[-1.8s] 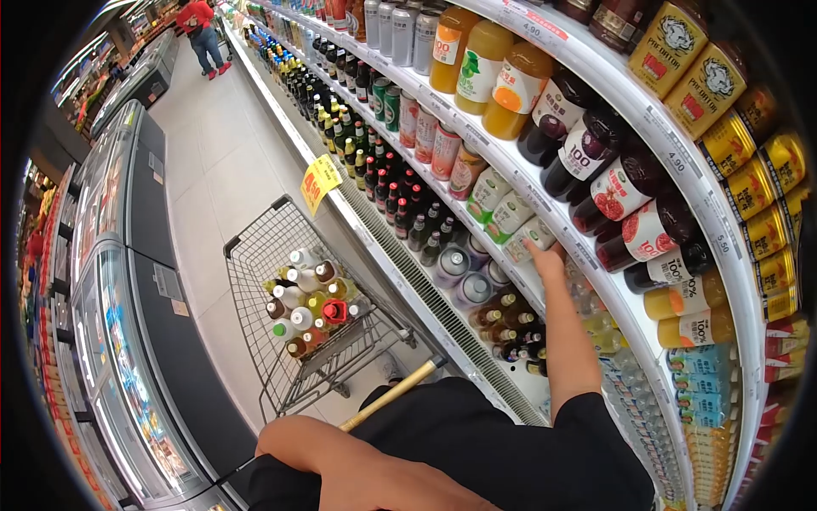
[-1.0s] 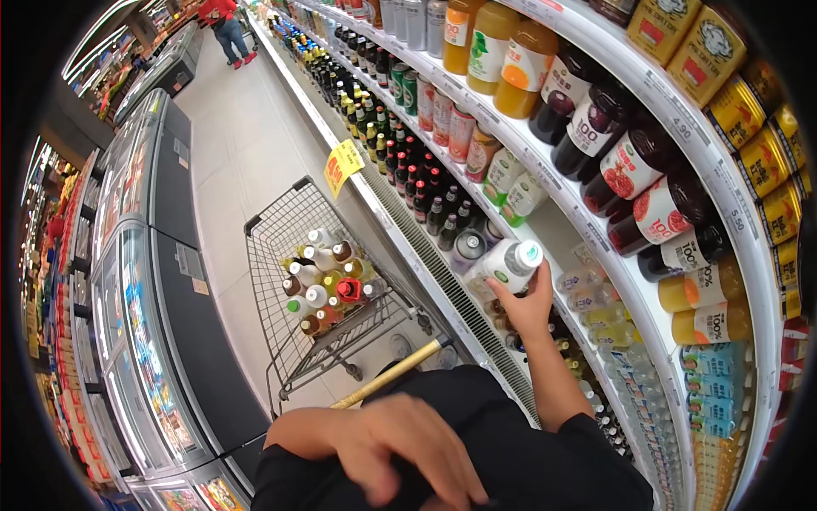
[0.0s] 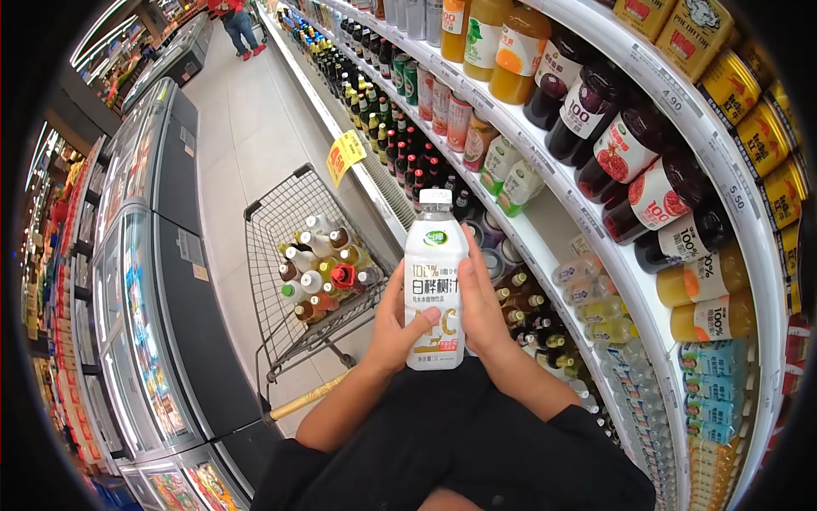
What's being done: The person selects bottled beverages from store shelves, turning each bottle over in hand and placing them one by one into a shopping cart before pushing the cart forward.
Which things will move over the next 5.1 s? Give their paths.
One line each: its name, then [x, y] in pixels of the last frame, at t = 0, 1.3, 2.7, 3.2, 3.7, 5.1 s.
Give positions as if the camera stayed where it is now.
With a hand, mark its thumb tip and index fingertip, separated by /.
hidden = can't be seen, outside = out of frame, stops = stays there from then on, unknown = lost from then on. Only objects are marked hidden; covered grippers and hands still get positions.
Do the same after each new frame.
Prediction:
white NFC birch sap bottle: [435, 284] [422, 292] [408, 293] [408, 293] [408, 291] [437, 282]
left hand: [437, 311]/[417, 259] [388, 296]/[429, 280] [372, 297]/[414, 277] [375, 296]/[415, 278] [378, 294]/[417, 276] [413, 290]/[426, 271]
right hand: [468, 259]/[462, 231] [457, 277]/[437, 253] [430, 295]/[435, 252] [430, 292]/[433, 254] [431, 288]/[430, 255] [459, 280]/[457, 249]

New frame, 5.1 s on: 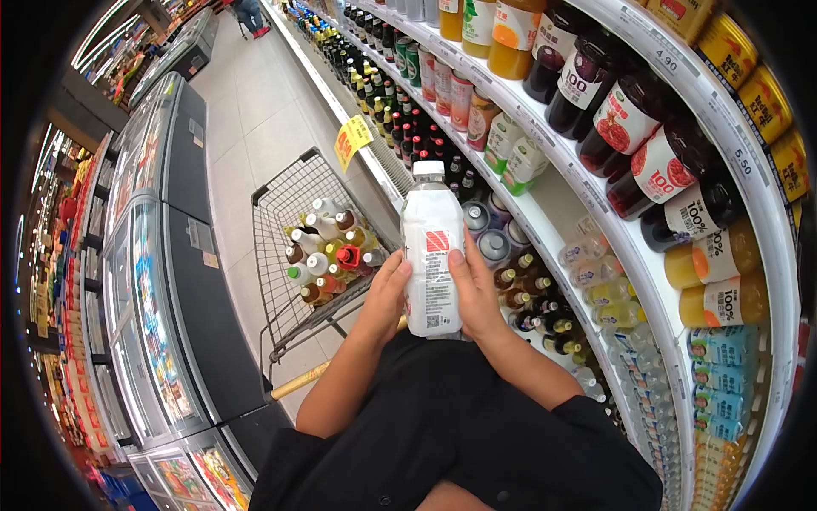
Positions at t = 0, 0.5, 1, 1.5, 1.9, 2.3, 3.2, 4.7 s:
white NFC birch sap bottle: [433, 254] [427, 257] [423, 253] [434, 249] [437, 248] [438, 250] [429, 259] [450, 255]
left hand: [408, 262]/[423, 245] [395, 266]/[431, 244] [397, 262]/[423, 237] [409, 256]/[411, 227] [418, 263]/[408, 228] [420, 266]/[407, 228] [422, 287]/[397, 241] [426, 286]/[417, 246]
right hand: [453, 251]/[454, 221] [450, 254]/[448, 223] [445, 249]/[444, 220] [442, 249]/[459, 215] [457, 243]/[458, 217] [462, 242]/[458, 217] [462, 240]/[436, 232] [465, 250]/[463, 227]

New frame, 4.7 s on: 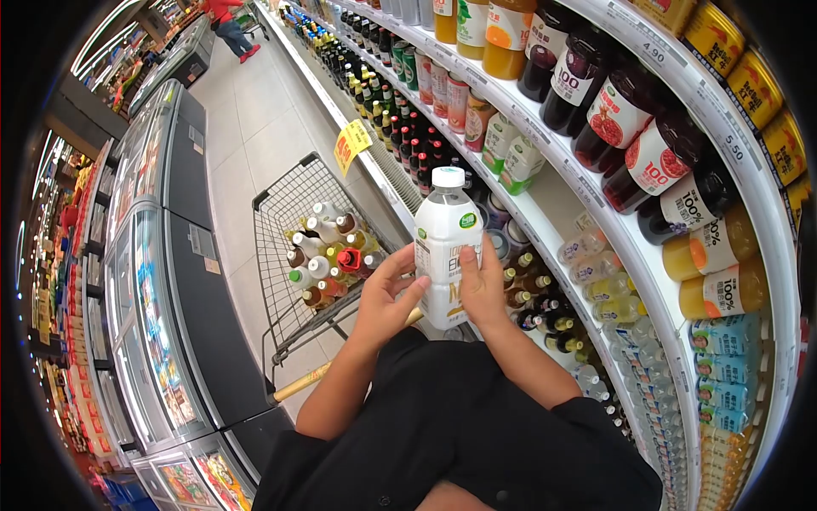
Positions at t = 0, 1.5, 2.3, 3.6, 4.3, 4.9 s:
white NFC birch sap bottle: [448, 252] [425, 240] [423, 235] [369, 269] [318, 268] [299, 197]
left hand: [426, 282]/[416, 244] [419, 271]/[403, 232] [411, 264]/[410, 232] [343, 251]/[325, 245] [299, 282]/[292, 256] [288, 200]/[280, 191]
right hand: [463, 246]/[461, 224] [428, 270]/[449, 215] [447, 243]/[454, 210] [395, 312]/[408, 232] [350, 299]/[340, 246] [391, 302]/[396, 270]

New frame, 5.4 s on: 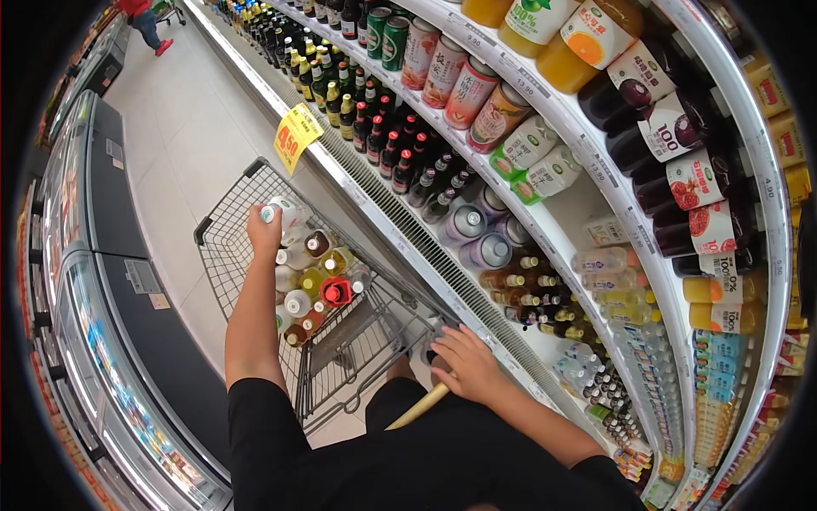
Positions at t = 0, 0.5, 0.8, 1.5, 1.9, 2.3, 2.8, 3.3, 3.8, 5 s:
green and white coconut water bottle: [548, 175] [548, 175] [548, 175] [548, 175] [548, 175] [548, 175] [548, 175] [548, 182] [558, 233] [593, 308]
left hand: [279, 209]/[265, 206] [293, 208]/[279, 204] [301, 219]/[289, 214] [311, 270]/[306, 259] [395, 412]/[357, 377] [412, 419]/[367, 381] [408, 415]/[363, 385] [407, 413]/[369, 388] [403, 410]/[368, 387] [507, 333]/[502, 342]
right hand: [435, 369]/[435, 345] [435, 367]/[435, 348] [432, 366]/[436, 347] [433, 367]/[435, 356] [434, 369]/[440, 366] [487, 297]/[494, 279] [541, 181]/[575, 172] [542, 187]/[575, 177] [544, 258]/[585, 223] [597, 328]/[623, 290]

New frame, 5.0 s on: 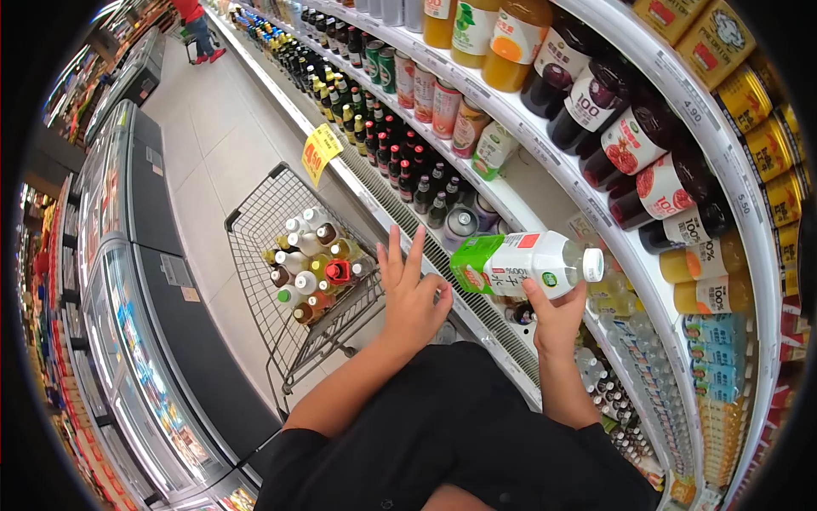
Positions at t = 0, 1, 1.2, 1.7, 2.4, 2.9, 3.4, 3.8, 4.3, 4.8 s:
green and white coconut water bottle: [523, 264] [547, 275] [569, 273] [619, 281] [574, 276] [557, 270] [567, 272] [556, 270] [546, 262] [547, 271]
left hand: [444, 286]/[436, 290] [416, 281]/[404, 259] [416, 286]/[402, 268] [336, 260]/[389, 281] [318, 262]/[393, 286] [399, 326]/[379, 303] [373, 379]/[338, 344] [314, 407]/[281, 402] [277, 395]/[282, 406] [275, 395]/[275, 401]
right hand: [525, 282]/[560, 251] [535, 290]/[581, 267] [562, 286]/[605, 267] [627, 305]/[649, 296] [607, 297]/[608, 275] [606, 285]/[586, 264] [575, 281]/[600, 271] [562, 278]/[593, 264] [554, 270]/[581, 256] [551, 279]/[581, 267]

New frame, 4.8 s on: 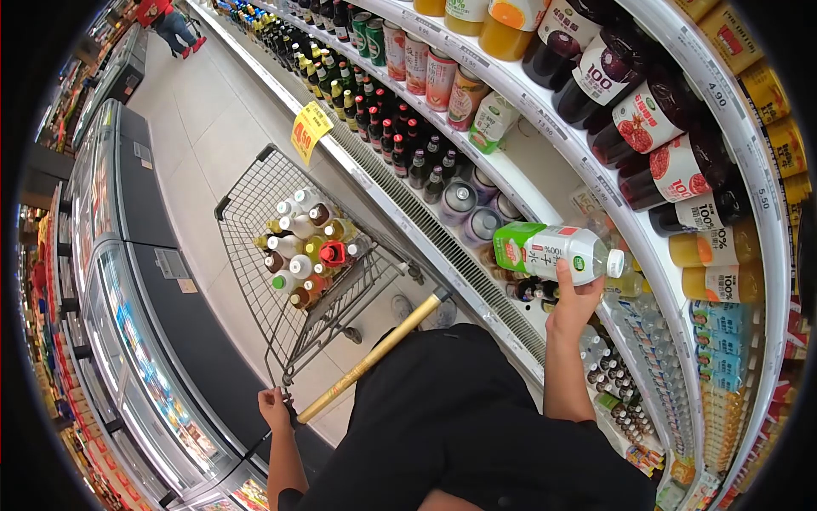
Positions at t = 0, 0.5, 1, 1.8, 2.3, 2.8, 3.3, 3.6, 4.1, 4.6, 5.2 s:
green and white coconut water bottle: [554, 253] [548, 254] [515, 249] [405, 273] [392, 264] [382, 277] [390, 259] [391, 261] [396, 258] [397, 255] [397, 263]
left hand: [276, 387]/[276, 393] [276, 388]/[277, 390] [312, 336]/[291, 317] [421, 343]/[399, 222] [357, 259]/[381, 237] [345, 297]/[400, 245] [343, 259]/[385, 239] [347, 260]/[384, 251] [355, 258]/[390, 251] [417, 276]/[366, 240] [421, 305]/[345, 223]
right hand: [558, 263]/[589, 249] [553, 265]/[581, 248] [533, 258]/[556, 226] [434, 315]/[408, 205] [374, 251]/[382, 179] [380, 269]/[361, 190] [364, 218]/[378, 174] [369, 219]/[378, 178] [379, 218]/[384, 177] [367, 225]/[381, 183] [369, 244]/[379, 194]

